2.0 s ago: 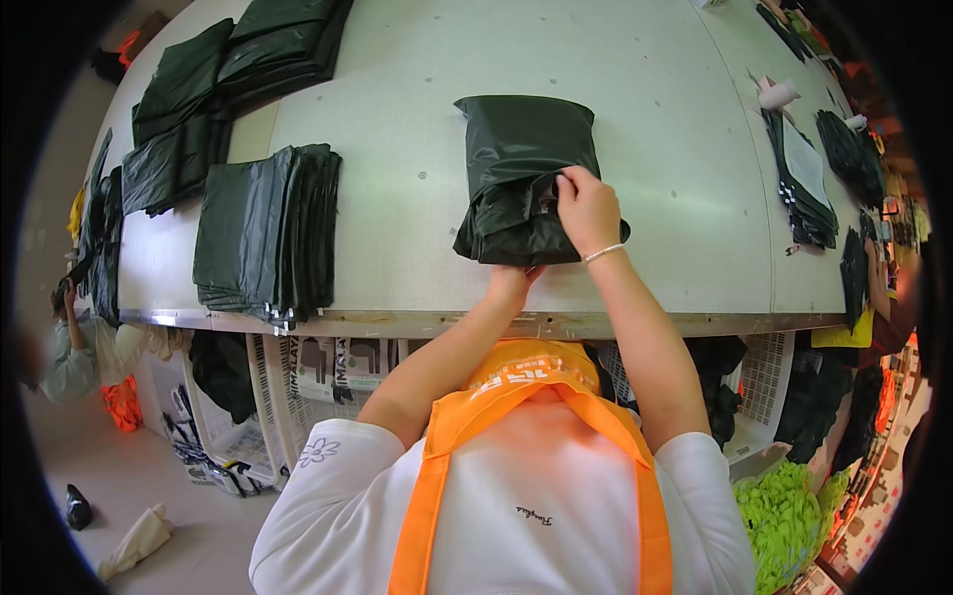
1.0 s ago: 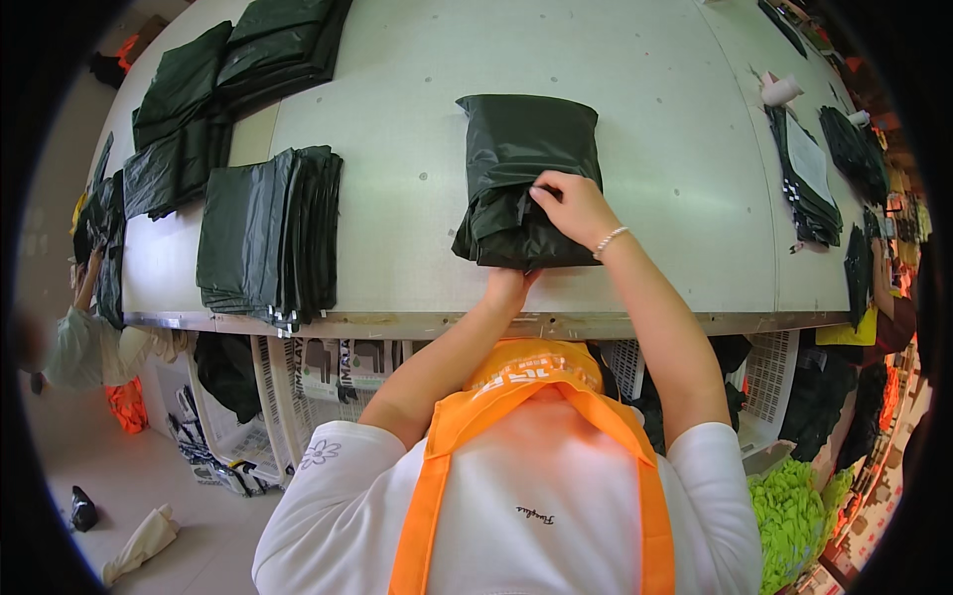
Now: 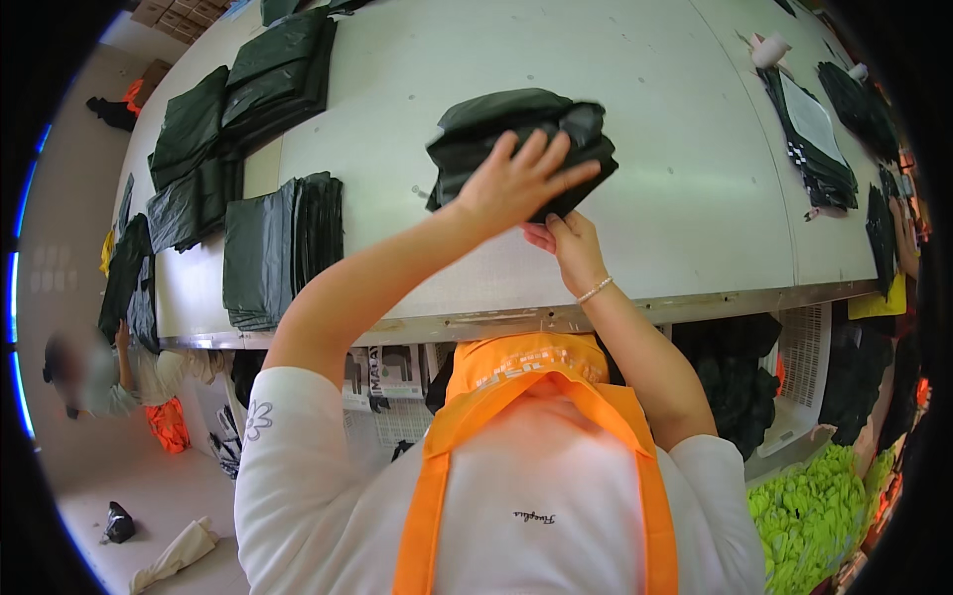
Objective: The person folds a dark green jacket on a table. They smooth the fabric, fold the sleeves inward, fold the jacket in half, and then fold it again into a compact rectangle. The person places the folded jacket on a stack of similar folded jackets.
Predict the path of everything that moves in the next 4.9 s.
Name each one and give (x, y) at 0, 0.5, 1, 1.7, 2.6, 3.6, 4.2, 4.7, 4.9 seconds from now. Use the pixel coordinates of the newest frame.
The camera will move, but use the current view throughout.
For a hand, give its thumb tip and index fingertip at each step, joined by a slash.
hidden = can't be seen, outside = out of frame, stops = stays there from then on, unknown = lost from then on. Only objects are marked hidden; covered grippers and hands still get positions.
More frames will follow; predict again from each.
dark green zip pouch with printed label: (518, 141) (529, 147) (532, 137) (540, 181) (575, 169) (628, 209) (623, 219) (605, 226) (616, 231)
left hand: (543, 183)/(597, 165) (557, 174)/(596, 135) (571, 182)/(602, 157) (597, 259)/(592, 250) (584, 238)/(582, 188) (654, 289)/(660, 277) (672, 215)/(676, 181) (658, 214)/(651, 206) (636, 182)/(625, 170)
right hand: (549, 210)/(536, 212) (591, 202)/(609, 179) (578, 211)/(577, 209) (639, 236)/(645, 230) (612, 238)/(609, 234) (684, 273)/(683, 269) (688, 240)/(691, 232) (658, 178)/(658, 185) (660, 183)/(660, 177)

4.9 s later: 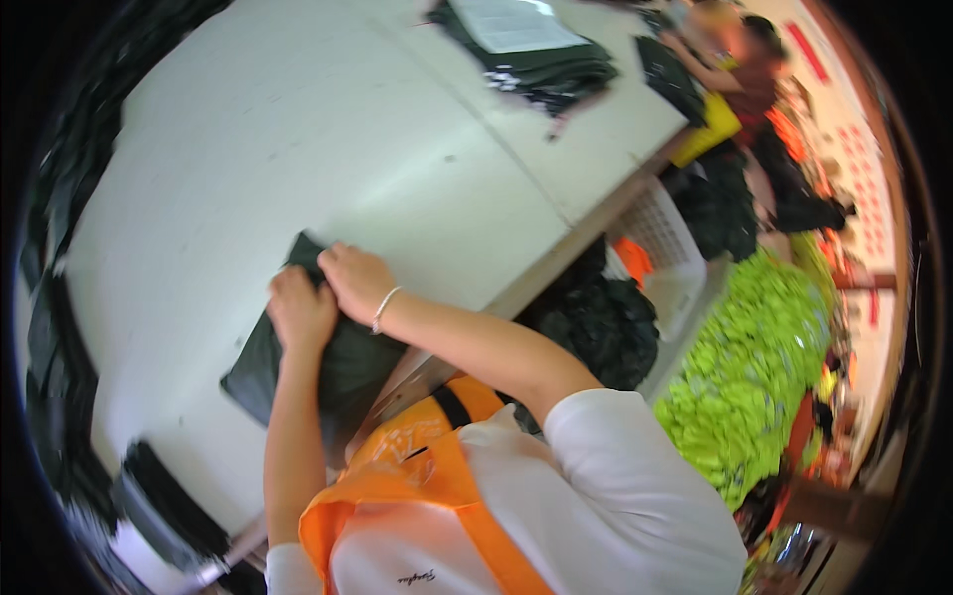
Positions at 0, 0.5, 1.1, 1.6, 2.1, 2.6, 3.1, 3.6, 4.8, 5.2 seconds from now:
dark green zip pouch with printed label: (325, 357) (309, 353) (300, 355) (311, 349) (323, 343) (327, 337) (326, 336) (318, 343) (330, 337) (333, 325)
left hand: (318, 284)/(302, 279) (301, 275)/(295, 263) (330, 306)/(296, 264) (316, 293)/(292, 264) (315, 269)/(297, 254) (301, 247)/(299, 253) (298, 249)/(295, 255) (305, 252)/(291, 263) (326, 265)/(290, 247) (298, 239)/(299, 243)
right hand: (333, 275)/(330, 267) (355, 308)/(355, 304) (346, 280)/(352, 275) (341, 291)/(342, 288) (307, 236)/(303, 230) (305, 251)/(306, 253) (302, 244)/(302, 244) (338, 267)/(338, 255) (312, 235)/(308, 235) (303, 240)/(304, 239)

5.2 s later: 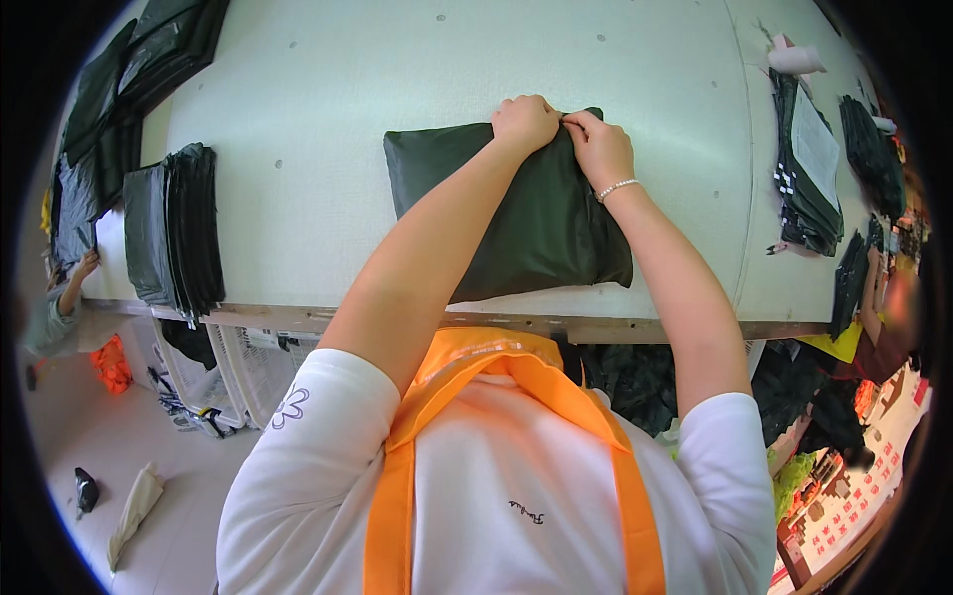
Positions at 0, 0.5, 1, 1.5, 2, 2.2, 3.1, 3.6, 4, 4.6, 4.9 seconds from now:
dark green zip pouch with printed label: (517, 208) (510, 202) (487, 208) (503, 199) (508, 199) (507, 201) (557, 212) (439, 282) (281, 354) (311, 323) (311, 323)
left hand: (553, 115)/(544, 116) (552, 114)/(540, 114) (576, 136)/(538, 117) (576, 135)/(536, 118) (571, 131)/(537, 122) (573, 133)/(536, 122) (493, 252)/(460, 202) (411, 391)/(357, 390) (285, 449)/(284, 452) (351, 380)/(344, 370) (412, 351)/(406, 329)
right hand: (569, 125)/(566, 123) (590, 168)/(591, 156) (583, 189)/(611, 161) (591, 173)/(590, 163) (579, 156)/(585, 157) (589, 174)/(593, 178) (633, 247)/(620, 248) (482, 311)/(483, 241) (262, 378)/(234, 336) (526, 373)/(535, 366) (563, 407)/(561, 408)

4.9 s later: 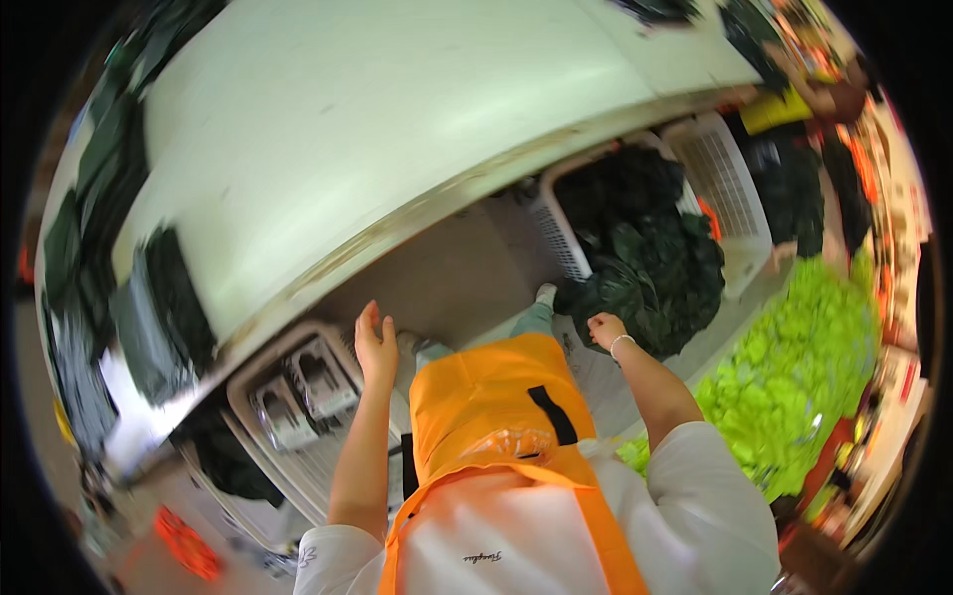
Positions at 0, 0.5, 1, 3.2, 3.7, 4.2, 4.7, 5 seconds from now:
dark green hooded jacket: (655, 283) (661, 277) (659, 272) hidden hidden (841, 301) (667, 209) (488, 253)
crumpled dark green garment: hidden hidden hidden (699, 309) (703, 301) (719, 362) (720, 581) (720, 581)
left hand: (386, 325)/(372, 308) (513, 180)/(497, 146) (514, 181)/(500, 150) (703, 241)/(701, 240) (752, 272)/(736, 237) (743, 452)/(757, 413) (895, 301)/(878, 200) (333, 279)/(291, 141)
right hand: (587, 323)/(588, 326) (602, 287)/(619, 287) (640, 303)/(641, 306) unknown

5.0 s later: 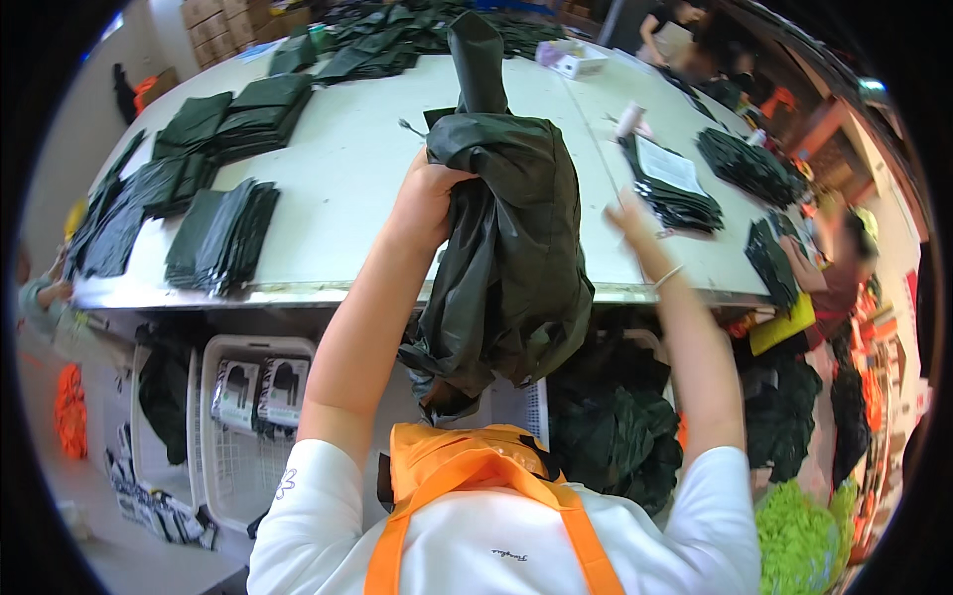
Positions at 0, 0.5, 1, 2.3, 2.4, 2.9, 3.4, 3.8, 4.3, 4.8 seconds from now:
dark green hooded jacket: (503, 245) (437, 244) (345, 290) (443, 230) (444, 243) (443, 236) (424, 219) (423, 228) (430, 210) (446, 229)
left hand: (473, 168)/(487, 134) (373, 169)/(372, 165) (345, 289)/(353, 238) (348, 164)/(337, 171) (355, 185)/(345, 193) (400, 266)/(378, 263) (406, 220)/(430, 223) (437, 248)/(439, 256) (442, 208)/(433, 239) (369, 207)/(360, 205)
right hand: (603, 206)/(609, 188) (470, 289)/(472, 255) (468, 295)/(474, 262) (526, 167)/(542, 181) (522, 181)/(538, 193) (521, 244)/(518, 259) (472, 204)/(476, 203) (509, 193)/(507, 180) (462, 229)/(461, 235) (531, 235)/(524, 227)

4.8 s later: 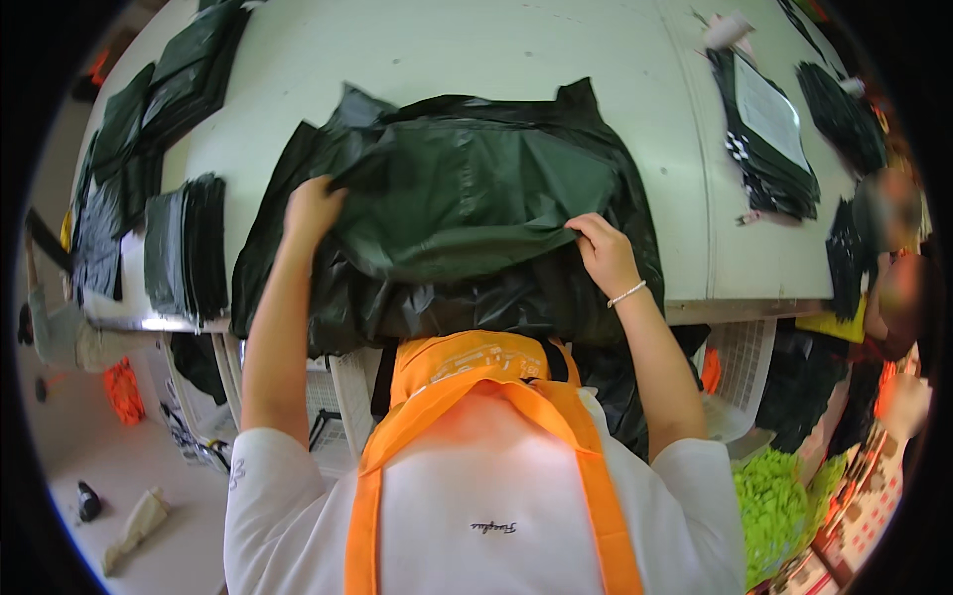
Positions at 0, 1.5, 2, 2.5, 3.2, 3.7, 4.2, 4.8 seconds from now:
dark green hooded jacket: (454, 223) (530, 199) (531, 198) (524, 199) (468, 205) (450, 205) (454, 198) (447, 198)
small thread snips: (748, 219) (626, 153) (627, 150) (622, 152) (517, 125) (493, 124) (485, 120) (476, 116)
left hand: (343, 190)/(332, 185) (590, 149)/(590, 146) (588, 148)/(585, 144) (588, 151)/(587, 148) (455, 143)/(453, 135) (467, 138)/(468, 134) (459, 137)/(459, 132) (454, 129)/(455, 127)
right hand: (581, 236)/(572, 225) (610, 165)/(616, 164) (611, 163)/(616, 162) (608, 165)/(613, 163) (509, 145)/(515, 138) (490, 145)/(499, 136) (484, 142)/(491, 134) (474, 137)/(479, 132)

